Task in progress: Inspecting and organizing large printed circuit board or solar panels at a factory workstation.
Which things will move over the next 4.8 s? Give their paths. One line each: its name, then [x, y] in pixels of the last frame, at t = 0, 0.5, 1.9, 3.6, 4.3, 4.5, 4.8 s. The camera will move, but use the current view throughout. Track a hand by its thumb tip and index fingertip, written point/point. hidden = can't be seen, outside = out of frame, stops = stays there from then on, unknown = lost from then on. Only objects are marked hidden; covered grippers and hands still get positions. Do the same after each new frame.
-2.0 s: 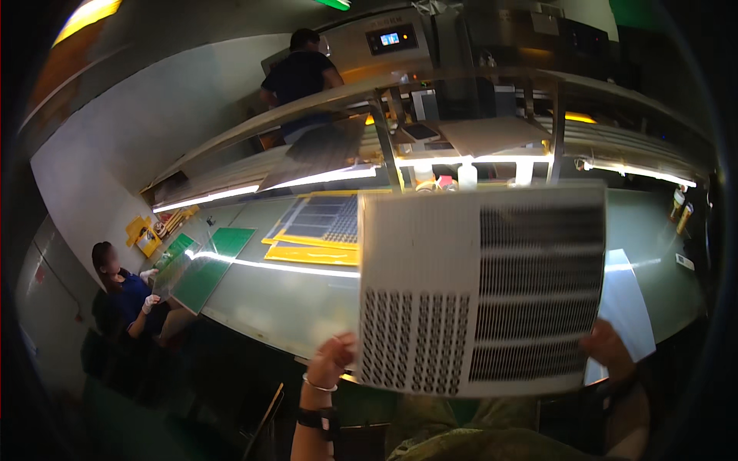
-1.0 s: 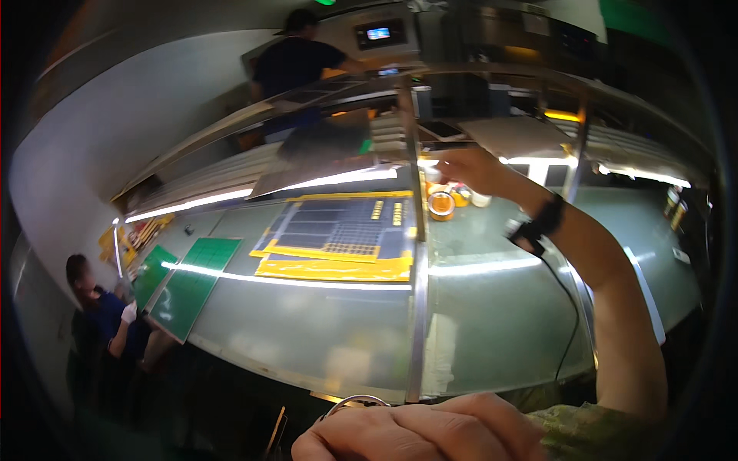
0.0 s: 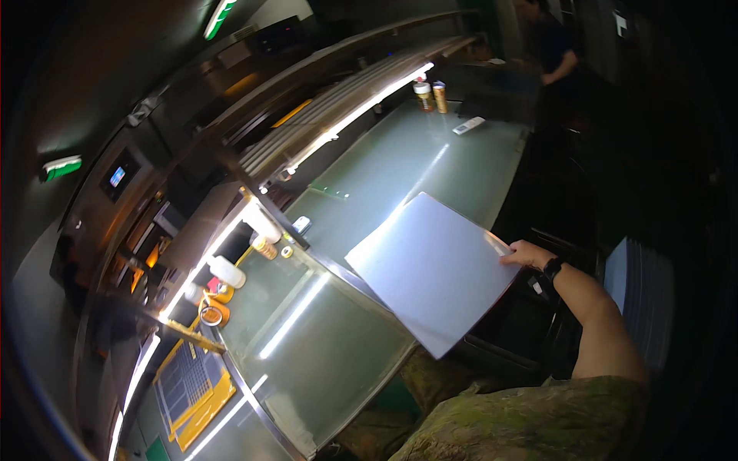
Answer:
plain pale blue panel: [431, 270] [433, 274] [529, 294] [525, 291] [526, 290] [524, 297] hidden
right hand: [501, 261]/[506, 252] [480, 278]/[473, 278] [532, 313]/[534, 311] [526, 309]/[529, 307] [526, 305]/[530, 305] [533, 295]/[540, 296] [490, 217]/[484, 217]

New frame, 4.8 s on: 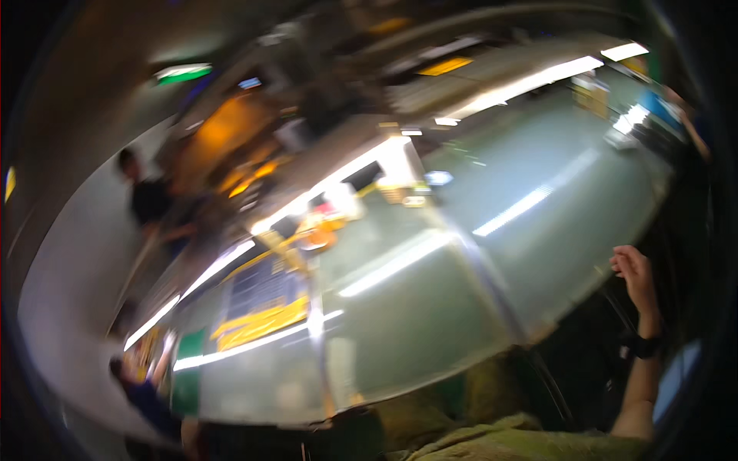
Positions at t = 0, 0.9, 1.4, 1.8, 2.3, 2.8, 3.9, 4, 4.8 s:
white circuit panel with dotted rows and copper edges: hidden [189, 265] [222, 385] [261, 418] [246, 412] stops
clear film with black dashed pattern: hidden [190, 264] [224, 383] [262, 416] [245, 409] stops
right hand: [621, 256]/[615, 253] [226, 258]/[224, 258] [326, 323]/[320, 320] [317, 332]/[316, 335] [390, 383]/[399, 383] [462, 295]/[461, 293] [400, 409]/[406, 417] [380, 451]/[394, 458] [324, 448]/[304, 428]

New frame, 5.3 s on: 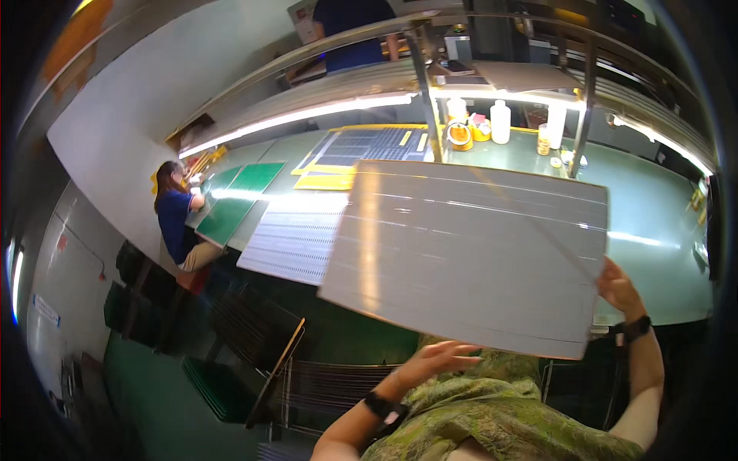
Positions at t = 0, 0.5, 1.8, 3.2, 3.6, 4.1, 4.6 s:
white circuit panel with dotted rows and copper edges: [467, 254] [515, 273] [509, 285] stops
clear film with black dashed pattern: [294, 236] [294, 236] [307, 249] [304, 231] [293, 174] [489, 253] [533, 275]
left hand: [451, 349]/[469, 345] [495, 354]/[502, 354] [338, 301]/[351, 307] [346, 274]/[331, 267] [351, 265]/[337, 258] [337, 245]/[361, 252] [401, 230]/[403, 234]
right hand: [595, 281]/[588, 255] [623, 274]/[614, 267] [380, 315]/[377, 307] [349, 189]/[350, 194] [415, 148]/[402, 142] [580, 323]/[579, 311] [603, 347]/[604, 350]

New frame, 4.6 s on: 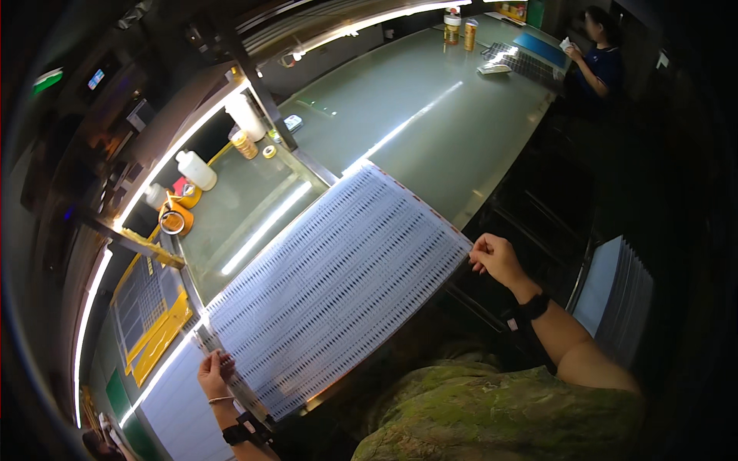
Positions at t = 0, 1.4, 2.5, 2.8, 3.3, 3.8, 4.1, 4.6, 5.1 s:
white circuit panel with dotted rows and copper edges: [179, 409] [179, 409] [179, 409] [179, 409] [179, 409] [179, 409] [179, 409] [201, 414] [209, 406]
white circuit panel with dotted rows and copper edges: [334, 288] [334, 288] [334, 288] [334, 288] [334, 288] [334, 288] [333, 290] [258, 262] [286, 349]
left hand: [213, 355]/[218, 354] [220, 324]/[219, 327] [224, 317]/[214, 311] [229, 314]/[214, 306] [235, 314]/[212, 312] [319, 421]/[297, 420] [293, 405]/[305, 407] [254, 445]/[272, 440] [252, 427]/[266, 432]
right hand: [473, 254]/[477, 256] [480, 244]/[486, 243] [478, 237]/[472, 212] [400, 188]/[394, 166] [397, 185]/[395, 162] [463, 282]/[462, 248] [411, 317]/[389, 308] [353, 92]/[341, 76] [295, 203]/[284, 193]

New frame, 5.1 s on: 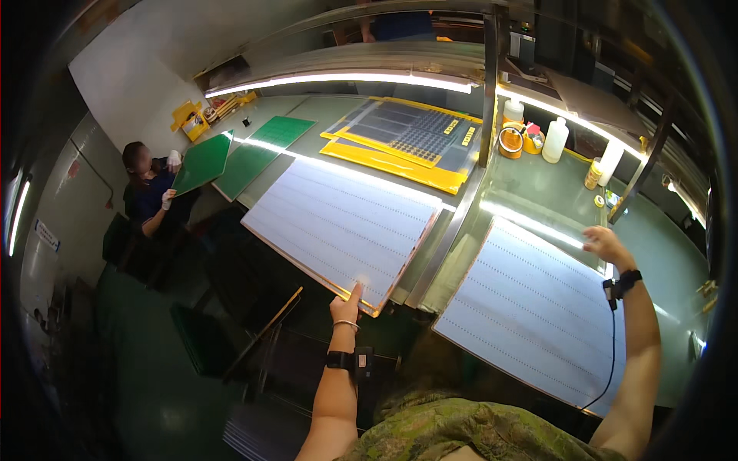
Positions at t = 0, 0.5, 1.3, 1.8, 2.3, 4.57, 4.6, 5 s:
white circuit panel with dotted rows and copper edges: [344, 230] [344, 237] [357, 207] [348, 241] [353, 241] [361, 238] stops
clear film with black dashed pattern: hidden hidden hidden [347, 241] [331, 217] [562, 332] [562, 332] [555, 327]
left hand: [357, 284]/[354, 298] [345, 301]/[348, 312] [348, 301]/[359, 310] [314, 280]/[339, 262] [346, 276]/[358, 271] [414, 309]/[412, 304] stops
right hand: [585, 249]/[586, 235] [440, 262]/[445, 272] [428, 205]/[419, 197] [403, 339]/[384, 310] [406, 238]/[402, 240] [602, 414]/[601, 418] stops

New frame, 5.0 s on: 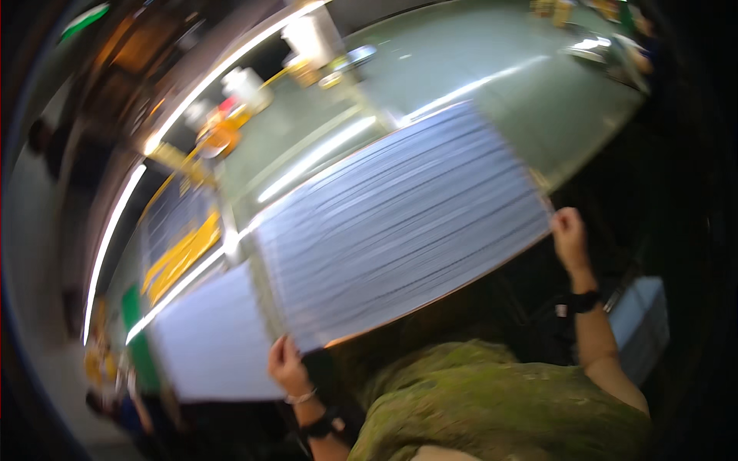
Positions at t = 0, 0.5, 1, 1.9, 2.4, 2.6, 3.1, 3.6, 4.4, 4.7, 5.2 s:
white circuit panel with dotted rows and copper edges: [404, 225] [404, 225] [404, 225] [404, 225] [404, 225] [404, 225] [403, 218] [402, 188] [94, 121] hidden hidden
clear film with black dashed pattern: [404, 225] [396, 226] [405, 223] [403, 223] [403, 223] [403, 223] [399, 222] [397, 201] [89, 126] hidden hidden
left hand: [287, 342]/[286, 338] [308, 346]/[299, 340] [312, 343]/[302, 337] [307, 288]/[286, 269] [287, 222]/[269, 212] [288, 220]/[266, 212] [336, 355]/[311, 350] [314, 334]/[324, 323] [251, 415]/[254, 410] [249, 373]/[265, 369] [213, 387]/[210, 379]
right hand: [557, 218]/[559, 221] [564, 215]/[566, 216] [570, 217]/[572, 218] [474, 126]/[472, 103] [489, 120]/[479, 104] [534, 173]/[523, 146] [557, 185]/[544, 202] [596, 213]/[592, 200] [74, 129]/[79, 128] [124, 253]/[137, 255] [292, 301]/[291, 298]

